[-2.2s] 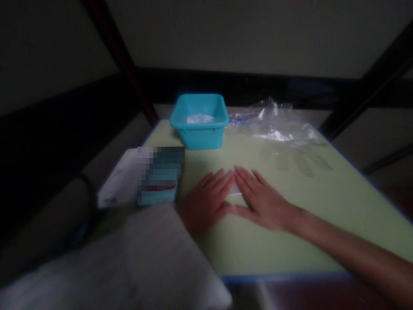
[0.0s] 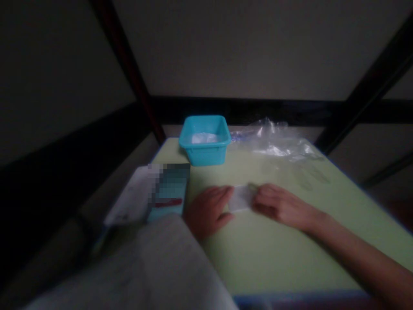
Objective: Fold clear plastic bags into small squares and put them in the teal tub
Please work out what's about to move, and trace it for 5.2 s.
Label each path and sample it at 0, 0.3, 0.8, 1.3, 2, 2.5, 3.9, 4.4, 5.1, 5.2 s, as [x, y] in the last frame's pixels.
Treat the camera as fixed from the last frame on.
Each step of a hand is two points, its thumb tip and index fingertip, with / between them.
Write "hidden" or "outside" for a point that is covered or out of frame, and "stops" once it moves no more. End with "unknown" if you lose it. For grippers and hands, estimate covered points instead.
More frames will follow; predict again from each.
folded clear plastic square: [241, 197] [241, 197] [243, 197] [245, 196] [248, 192] [240, 133] [260, 171] [238, 146] [231, 148] [231, 149]
teal plastic tub: [205, 140] [205, 140] [205, 140] [205, 140] [205, 140] [205, 140] [224, 155] [231, 155] stops
left hand: [232, 216]/[235, 190] [232, 216]/[235, 193] [229, 202]/[233, 202] [236, 197]/[236, 201] [238, 198]/[234, 195] [223, 179]/[218, 169] [220, 181]/[216, 180] [228, 195]/[223, 182] [233, 197]/[228, 179] [233, 197]/[228, 179]
right hand: [255, 209]/[257, 213] [254, 209]/[258, 215] [257, 201]/[257, 206] [256, 192]/[249, 180] [254, 192]/[250, 187] [244, 141]/[247, 132] [267, 168]/[266, 163] [248, 147]/[240, 141] [235, 146]/[229, 145] [235, 147]/[229, 146]

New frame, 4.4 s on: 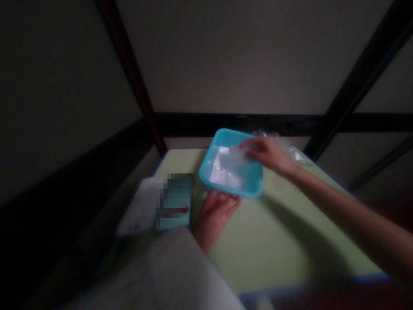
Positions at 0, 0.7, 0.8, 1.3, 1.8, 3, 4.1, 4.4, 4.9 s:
folded clear plastic square: [239, 156] [231, 158] [231, 158] [231, 161] [230, 163] [273, 172] [271, 172] [264, 179] [260, 184]
teal plastic tub: [232, 164] [233, 164] [233, 164] [233, 164] [234, 165] [267, 190] stops
left hand: [233, 200]/[228, 189] [238, 202]/[232, 186] [238, 202]/[232, 186] [239, 202]/[232, 187] [236, 202]/[229, 192] [231, 196]/[233, 191] [234, 196]/[237, 190] stops
right hand: [247, 156]/[241, 151] [235, 155]/[229, 155] [234, 156]/[229, 156] [234, 157]/[229, 157] [235, 159]/[229, 159] [284, 174]/[283, 179] [275, 172]/[268, 175] [274, 179]/[268, 184] [285, 186]/[265, 186]

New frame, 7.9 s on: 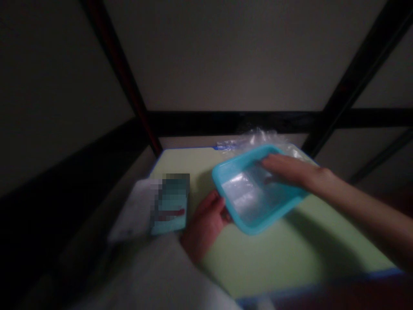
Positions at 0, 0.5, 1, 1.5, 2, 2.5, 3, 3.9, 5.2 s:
folded clear plastic square: [250, 187] [206, 152] stops
teal plastic tub: [259, 188] [245, 180] [231, 173] [219, 166] [209, 160] [205, 155] stops
flat clear plastic bag: hidden hidden hidden hidden [293, 177] [288, 181] [260, 207] [260, 227] [261, 230]
right hand: [267, 179]/[259, 173] [266, 175]/[259, 167] [289, 160]/[284, 157] [287, 176]/[283, 174] [271, 175]/[269, 175] [261, 184]/[259, 178] [256, 219]/[244, 214] [255, 210]/[243, 210] [250, 208]/[244, 181]

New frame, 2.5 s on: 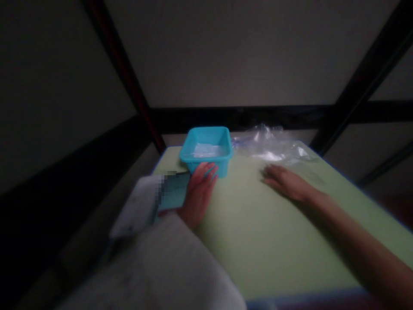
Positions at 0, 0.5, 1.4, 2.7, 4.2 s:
flat clear plastic bag: [294, 179] [262, 207] [263, 227] [264, 230] [257, 213]
left hand: [213, 175]/[209, 166] [228, 199]/[234, 194] [252, 248]/[261, 233] [240, 226]/[231, 191] [235, 220]/[229, 193]
right hand: [265, 182]/[263, 177] [258, 219]/[245, 214] [258, 210]/[245, 209] [253, 207]/[247, 179] [278, 221]/[284, 208]

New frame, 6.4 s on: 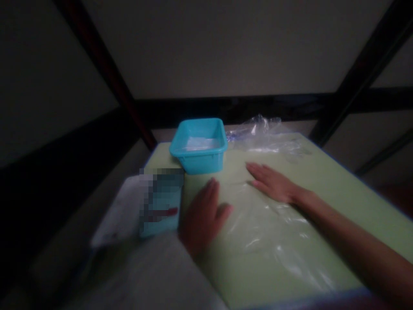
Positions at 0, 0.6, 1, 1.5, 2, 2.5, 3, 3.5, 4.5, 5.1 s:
flat clear plastic bag: [265, 224] [266, 223] [265, 220] [267, 222] [263, 222] [250, 183] [252, 181] [245, 199] [249, 198] [252, 207]
left hand: [229, 207]/[221, 185] [207, 190]/[211, 191] [209, 188]/[211, 190] [221, 187]/[213, 189] [225, 190]/[215, 190] [225, 192]/[218, 194] [228, 216]/[228, 218] [231, 223]/[225, 226] [240, 220]/[244, 199] [249, 236]/[241, 194]
right hand: [251, 185]/[244, 167] [254, 181]/[246, 173] [260, 170]/[254, 166] [260, 179]/[261, 173] [271, 197]/[270, 193] [267, 167]/[271, 170] [297, 188]/[290, 188] [263, 193]/[257, 183] [300, 250]/[288, 246] [261, 242]/[242, 186]

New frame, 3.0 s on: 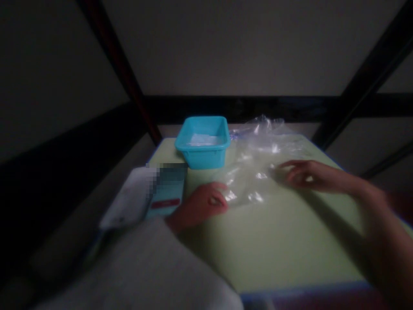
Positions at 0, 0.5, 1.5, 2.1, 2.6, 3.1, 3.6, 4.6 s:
flat clear plastic bag: [252, 179] [245, 196] [248, 195] [251, 203] [247, 199] [250, 199] [251, 199] [258, 214]
left hand: [227, 211]/[227, 213] [230, 217]/[223, 220] [238, 215]/[243, 195] [246, 231]/[241, 191] [241, 220]/[239, 190] [241, 219]/[239, 186] [265, 227]/[260, 195] [252, 206]/[245, 183]
right hand: [296, 187]/[289, 187] [262, 191]/[257, 182] [294, 245]/[283, 241] [257, 237]/[242, 183] [251, 242]/[253, 192] [263, 244]/[265, 195] unknown

